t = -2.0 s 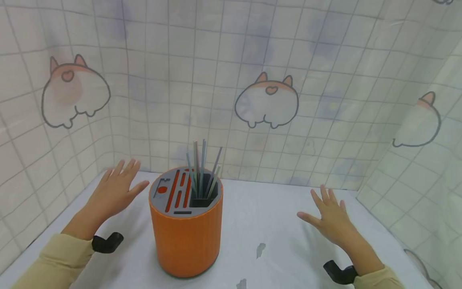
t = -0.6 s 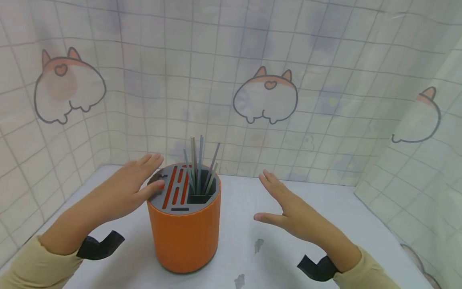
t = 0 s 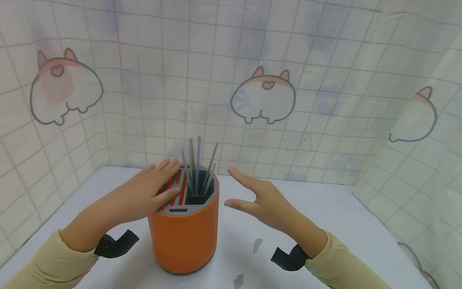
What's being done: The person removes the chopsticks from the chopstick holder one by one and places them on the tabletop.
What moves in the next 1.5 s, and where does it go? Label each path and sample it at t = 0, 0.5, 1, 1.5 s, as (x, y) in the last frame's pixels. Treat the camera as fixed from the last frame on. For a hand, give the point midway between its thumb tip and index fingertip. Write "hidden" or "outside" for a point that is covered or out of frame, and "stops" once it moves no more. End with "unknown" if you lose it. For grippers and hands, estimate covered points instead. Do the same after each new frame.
pale green chopstick: (209, 178) (209, 178) (209, 181) (222, 162)
right hand: (227, 184) (214, 177) (206, 176) (223, 150)

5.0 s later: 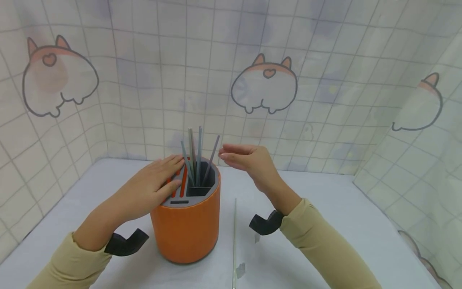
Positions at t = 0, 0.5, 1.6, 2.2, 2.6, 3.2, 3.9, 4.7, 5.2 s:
purple chopstick: (212, 157) (212, 158) (271, 135) (266, 187) (259, 220) (252, 239) (250, 244) stops
right hand: (222, 152) (212, 146) (289, 98) (269, 146) (256, 177) (249, 197) (247, 204) (232, 153) (214, 147)

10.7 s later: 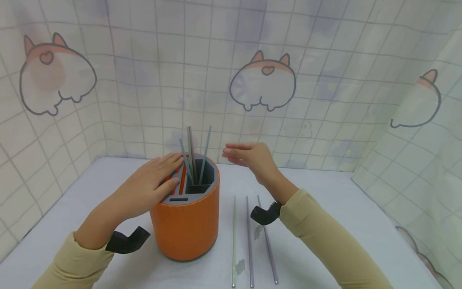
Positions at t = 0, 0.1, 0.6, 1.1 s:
right hand: (225, 149) (221, 146) (207, 142) (209, 136)

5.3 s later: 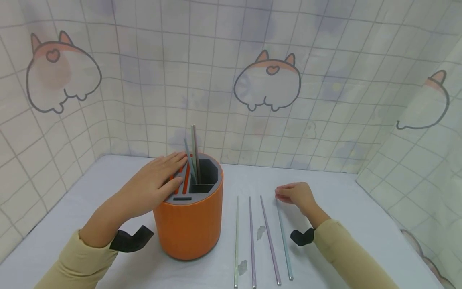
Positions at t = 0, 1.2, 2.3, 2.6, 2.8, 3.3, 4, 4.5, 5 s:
light blue chopstick: (190, 159) (190, 159) (203, 152) (217, 141) (228, 133) (276, 126) (298, 176) (303, 209) (300, 226)
right hand: (273, 188) (200, 155) (203, 146) (221, 128) (236, 116) (288, 103) (297, 147) (298, 176) (291, 192)

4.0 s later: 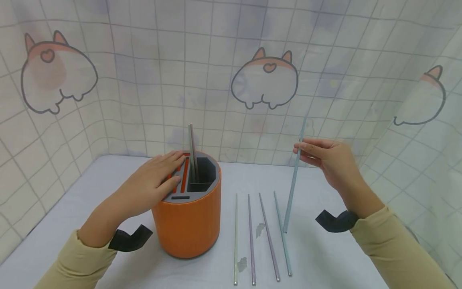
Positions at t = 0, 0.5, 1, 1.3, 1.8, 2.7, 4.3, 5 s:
light blue chopstick: (295, 173) (301, 206) (298, 224) (296, 228) (295, 231) (297, 244) stops
pink chopstick: (194, 153) (194, 153) (194, 153) (194, 153) (194, 153) (194, 153) (193, 153) (215, 130)
right hand: (295, 144) (296, 174) (290, 190) (287, 194) (288, 200) (242, 153) (193, 145) (219, 113)

